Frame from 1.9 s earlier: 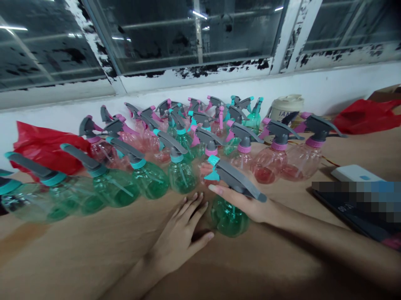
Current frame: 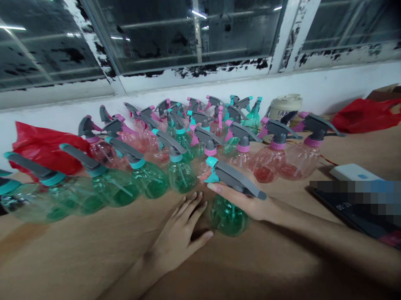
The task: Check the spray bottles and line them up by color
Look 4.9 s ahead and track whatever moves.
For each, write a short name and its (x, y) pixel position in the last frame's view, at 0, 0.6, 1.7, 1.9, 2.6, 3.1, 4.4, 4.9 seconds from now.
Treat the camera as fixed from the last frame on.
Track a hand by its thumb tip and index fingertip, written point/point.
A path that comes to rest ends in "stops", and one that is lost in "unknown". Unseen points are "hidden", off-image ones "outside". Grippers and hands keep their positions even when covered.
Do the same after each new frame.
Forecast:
green spray bottle with grey trigger head: (229, 207) (229, 208) (183, 241) (106, 293) (27, 243) outside (6, 211) (6, 211)
green spray bottle with grey trigger head: (25, 198) (25, 198) (25, 198) (25, 198) (25, 198) (27, 216) (179, 237) (218, 216)
left hand: (211, 233)/(207, 203) (210, 234)/(207, 203) (189, 271)/(176, 218) outside/(114, 246) unknown
right hand: (212, 189)/(207, 184) (211, 194)/(209, 173) (152, 237)/(152, 205) outside/(50, 256) outside outside/(3, 183) (144, 244)/(170, 220) (202, 217)/(188, 190)

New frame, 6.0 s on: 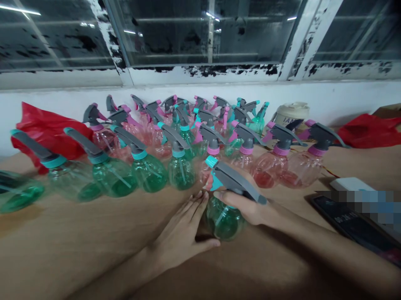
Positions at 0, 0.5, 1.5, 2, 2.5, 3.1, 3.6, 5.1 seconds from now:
right hand: (217, 195)/(212, 191) (214, 194)/(202, 178) (204, 203)/(195, 177) (205, 192)/(207, 192) (207, 197)/(200, 169) (207, 196)/(200, 170) (207, 187)/(208, 188) (211, 191)/(200, 175)

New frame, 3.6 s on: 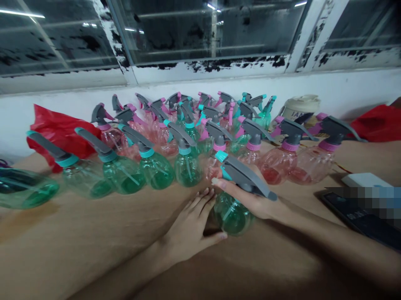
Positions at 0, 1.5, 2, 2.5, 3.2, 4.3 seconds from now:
right hand: (215, 183)/(215, 184) (219, 187)/(207, 171) (221, 184)/(221, 182) (219, 184)/(215, 169) (218, 186)/(220, 179) (218, 187)/(228, 182)

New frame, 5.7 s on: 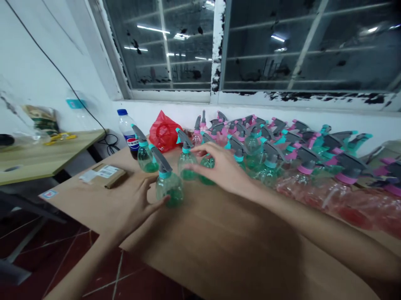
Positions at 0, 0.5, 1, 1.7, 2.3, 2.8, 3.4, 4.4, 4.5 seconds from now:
green spray bottle with grey trigger head: (169, 185) (163, 162) (165, 160) (166, 156) stops
green spray bottle with grey trigger head: (187, 162) (186, 163) (205, 179) (244, 213) (294, 220) (303, 218) stops
left hand: (168, 196)/(162, 180) (164, 168)/(156, 159) (163, 168)/(154, 156) (259, 239)/(241, 196) (327, 250)/(301, 197) (288, 240)/(283, 205) (282, 245)/(281, 204) (285, 243)/(283, 206) (286, 244)/(284, 207)
right hand: (186, 168)/(189, 154) (177, 135)/(186, 133) unknown

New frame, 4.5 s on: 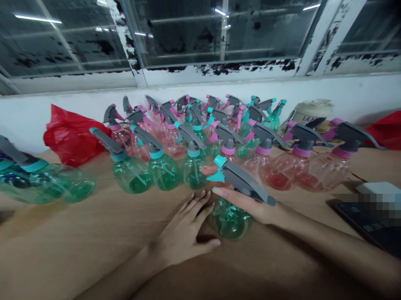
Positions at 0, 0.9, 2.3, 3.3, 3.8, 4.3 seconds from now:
right hand: (216, 194)/(207, 173) (218, 189)/(214, 189) (217, 192)/(209, 177) (217, 197)/(210, 172) (218, 192)/(213, 182) (219, 194)/(212, 174)

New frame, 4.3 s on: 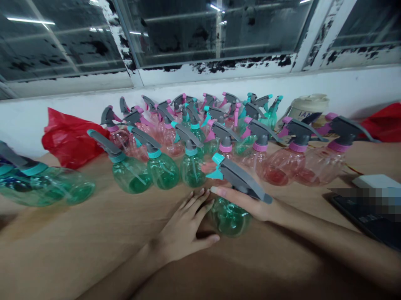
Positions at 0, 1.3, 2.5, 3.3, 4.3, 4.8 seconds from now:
green spray bottle with grey trigger head: (230, 209) (234, 212) (73, 265) (95, 186) (95, 178) (95, 178)
green spray bottle with grey trigger head: (129, 172) (129, 172) (129, 172) (128, 178) (138, 210) (209, 213)
left hand: (218, 239)/(215, 200) (218, 240)/(216, 199) (100, 263)/(81, 238) (98, 190)/(85, 181) (123, 237)/(103, 200) (221, 242)/(208, 195)
right hand: (216, 191)/(209, 172) (218, 191)/(215, 190) outside/(7, 221) (79, 145)/(104, 137) (82, 187)/(93, 172) (197, 220)/(190, 173)

